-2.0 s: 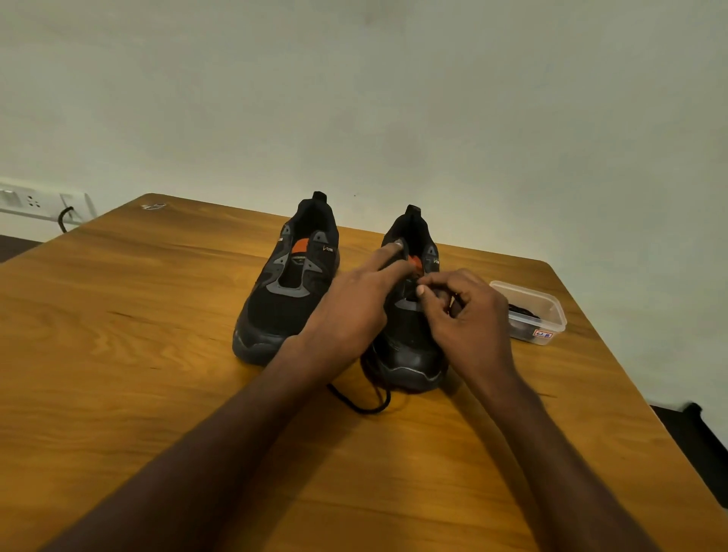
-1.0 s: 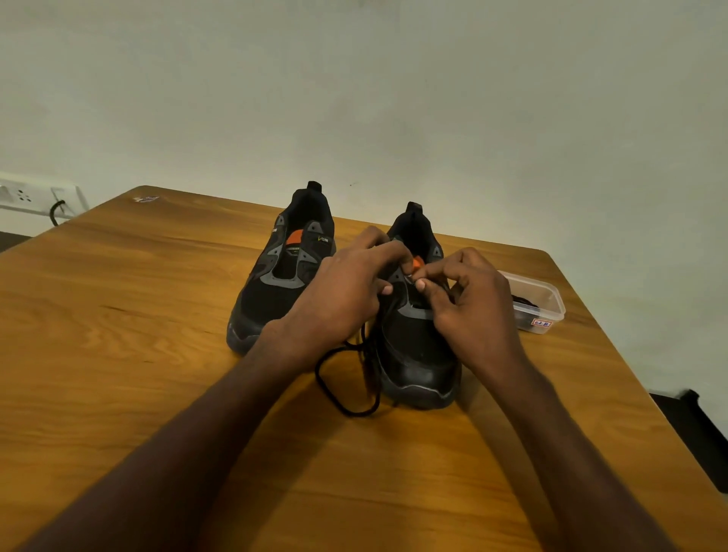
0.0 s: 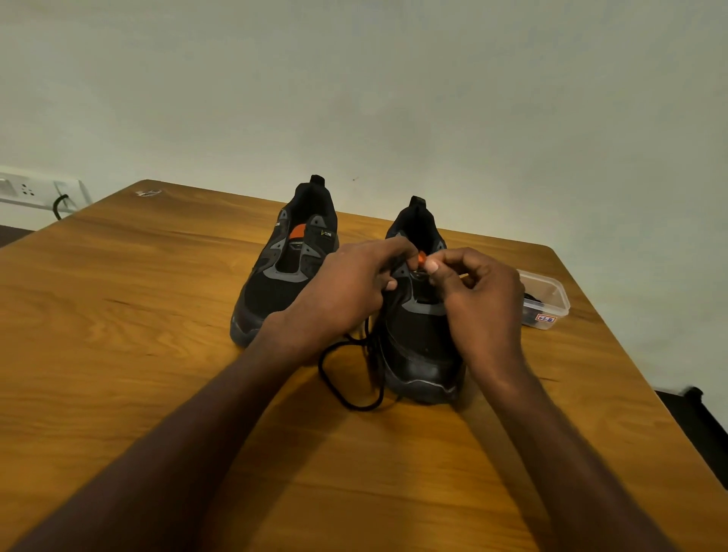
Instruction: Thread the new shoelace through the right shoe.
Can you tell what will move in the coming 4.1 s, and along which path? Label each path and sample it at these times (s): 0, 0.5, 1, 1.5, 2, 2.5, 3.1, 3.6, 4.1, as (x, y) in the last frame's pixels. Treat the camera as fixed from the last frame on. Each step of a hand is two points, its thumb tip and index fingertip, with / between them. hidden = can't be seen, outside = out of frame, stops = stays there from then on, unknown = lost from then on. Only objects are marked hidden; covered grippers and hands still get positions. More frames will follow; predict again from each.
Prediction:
left hand: (390, 276)/(418, 262) (389, 278)/(417, 262) (390, 277)/(416, 262) (390, 280)/(417, 251) (391, 276)/(418, 264) (400, 278)/(401, 271) (391, 220)/(391, 229) (390, 220)/(391, 228) (404, 262)/(398, 267)
right hand: (433, 259)/(429, 252) (425, 273)/(422, 260) (427, 277)/(426, 268) (419, 282)/(415, 279) (419, 280)/(413, 279) (420, 276)/(418, 267) (417, 273)/(421, 257) (444, 269)/(438, 243) (483, 245)/(458, 243)

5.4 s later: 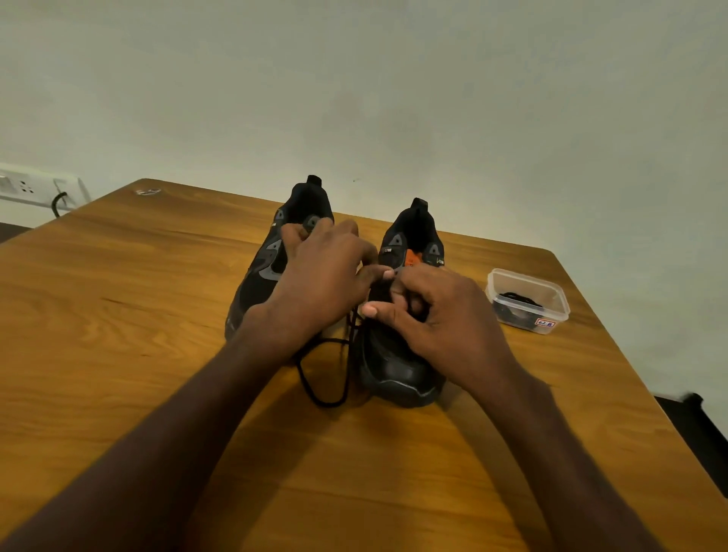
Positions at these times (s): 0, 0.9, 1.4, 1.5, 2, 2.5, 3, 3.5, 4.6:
black shoe with orange tongue tab: (396, 332) (409, 315) (409, 315) (409, 315) (409, 315) (405, 315) (407, 316) (407, 316) (419, 315)
black shoelace: (350, 340) (471, 213) (462, 231) (463, 240) (444, 197) (362, 307) (407, 260) (423, 257) (351, 393)
left hand: (388, 263)/(376, 267) (381, 245)/(394, 219) (363, 226)/(352, 242) (382, 221)/(366, 218) (376, 215)/(370, 236) (385, 243)/(385, 260) (383, 225)/(385, 198) (424, 259)/(424, 250) (423, 276)/(433, 264)
right hand: (367, 307)/(400, 313) (501, 235)/(492, 219) (547, 223)/(555, 222) (525, 230)/(524, 216) (505, 225)/(510, 230) (406, 282)/(403, 254) (443, 256)/(425, 246) (440, 258)/(437, 248) (441, 268)/(444, 273)

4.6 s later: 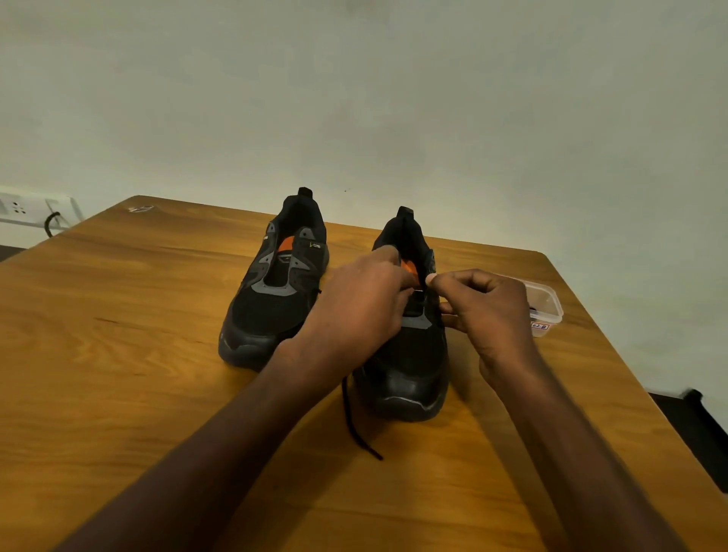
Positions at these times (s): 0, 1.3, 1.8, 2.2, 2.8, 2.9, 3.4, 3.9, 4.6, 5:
black shoe with orange tongue tab: (412, 323) (406, 325) (407, 323) (403, 321) (403, 321) (404, 322) (399, 322) (394, 319) stops
black shoelace: (347, 404) (348, 414) (345, 411) (412, 291) (411, 294) (412, 295) (417, 300) (428, 305) (406, 299) (435, 327)
left hand: (414, 284)/(424, 271) (409, 291)/(405, 299) (406, 289)/(403, 280) (406, 282)/(402, 292) (400, 291)/(402, 294) (401, 291)/(403, 292) (403, 286)/(401, 285) (391, 271)/(396, 284) (391, 265)/(397, 279) (392, 264)/(398, 279)
right hand: (432, 275)/(436, 280) (421, 273)/(425, 290) (427, 281)/(422, 288) (422, 303)/(421, 288) (419, 305)/(419, 289) (421, 306)/(419, 289) (419, 297)/(415, 299) (438, 265)/(444, 248) (403, 285)/(416, 291) (421, 286)/(423, 295)

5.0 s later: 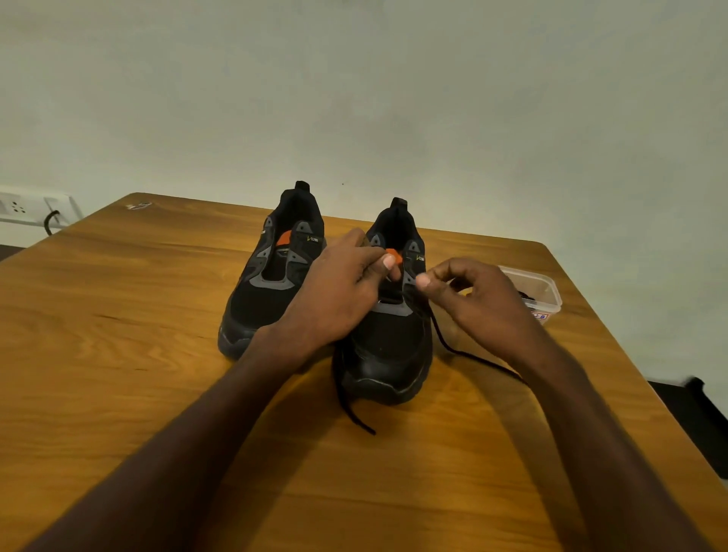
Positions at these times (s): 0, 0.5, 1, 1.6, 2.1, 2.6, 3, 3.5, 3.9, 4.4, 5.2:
black shoelace: (433, 319) (410, 290) (412, 297) (432, 298) (442, 301) (439, 299) (431, 301) (436, 299) (433, 288) (408, 248) (449, 230)
left hand: (390, 257)/(397, 271) (389, 256)/(398, 270) (388, 257)/(398, 250) (377, 247)/(398, 244) (376, 248)/(399, 245) (377, 248)/(400, 245) (381, 256)/(401, 242) (385, 281)/(402, 243) (384, 280)/(395, 239) (382, 207)/(413, 225) (388, 237)/(394, 214)
right hand: (419, 278)/(421, 287) (415, 272)/(423, 268) (409, 299)/(413, 297) (426, 280)/(426, 284) (436, 276)/(430, 280) (438, 272)/(436, 278) (422, 291)/(426, 289) (433, 280)/(433, 282) (441, 271)/(437, 273) (445, 250)/(419, 215) (481, 236)/(469, 234)

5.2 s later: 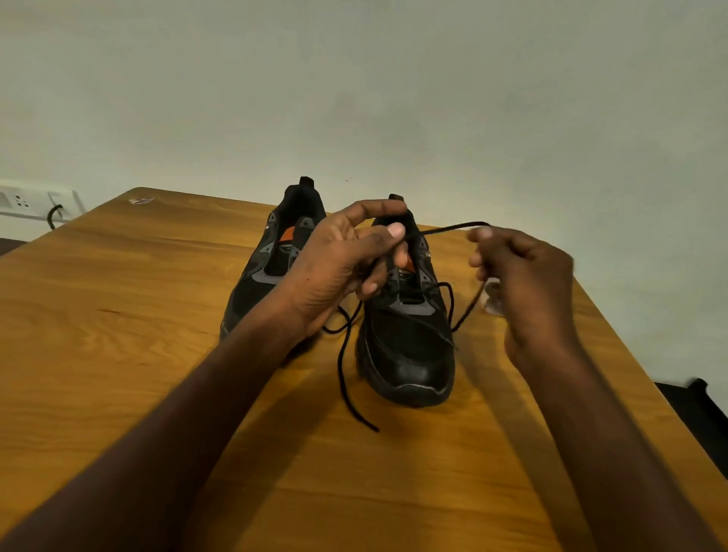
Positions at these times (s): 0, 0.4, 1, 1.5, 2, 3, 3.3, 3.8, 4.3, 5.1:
black shoelace: (455, 226) (409, 250) (416, 252) (415, 270) (418, 269) (412, 275) (412, 281) (405, 284) (404, 286) (369, 256)
left hand: (394, 234)/(400, 210) (399, 240)/(401, 243) (384, 246)/(397, 246) (380, 275)/(411, 252) (382, 272)/(410, 253) (385, 269)/(410, 258) (386, 269)/(410, 264) (388, 270)/(405, 254) (392, 277)/(398, 273) (361, 199)/(364, 200)
right hand: (488, 233)/(475, 231) (419, 255)/(412, 238) (434, 258)/(431, 237) (423, 269)/(424, 256) (423, 267)/(415, 240) (423, 270)/(421, 235) (417, 281)/(419, 225) (409, 279)/(423, 234) (413, 283)/(423, 236) (436, 269)/(425, 239)

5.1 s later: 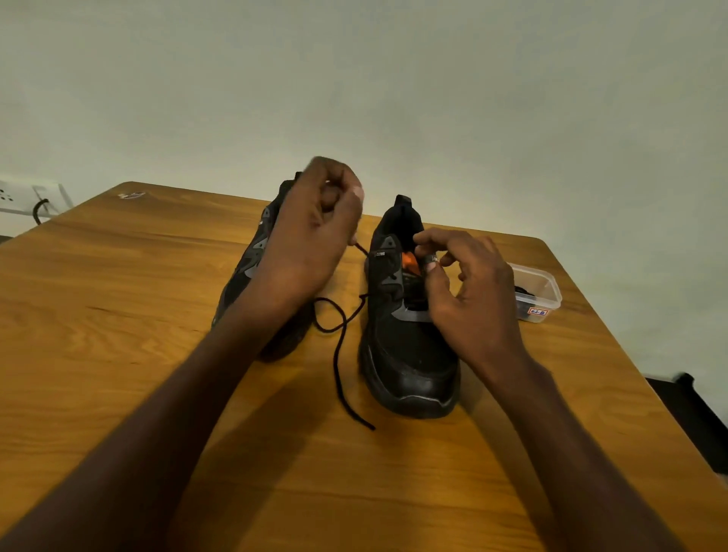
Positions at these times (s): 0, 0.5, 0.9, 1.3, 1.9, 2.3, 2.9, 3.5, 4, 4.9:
black shoelace: (364, 253) (353, 259) (361, 295) (361, 295) (348, 316) (349, 312) (353, 306) (458, 203) (438, 244) (426, 249)
left hand: (356, 195)/(359, 196) (346, 189)/(342, 194) (336, 187)/(346, 205) (366, 219)/(376, 231) (372, 273)/(384, 270) (361, 265)/(384, 256) (372, 252)/(376, 244) (406, 227)/(412, 199) (384, 238)/(391, 209) (428, 265)/(426, 250)
right hand: (431, 266)/(421, 236) (389, 297)/(400, 242) (380, 296)/(424, 218) (381, 295)/(428, 216) (382, 294)/(414, 227) (385, 288)/(389, 253) (383, 290)/(388, 278) (489, 218)/(479, 198) (467, 235)/(446, 225) (437, 249)/(436, 240)

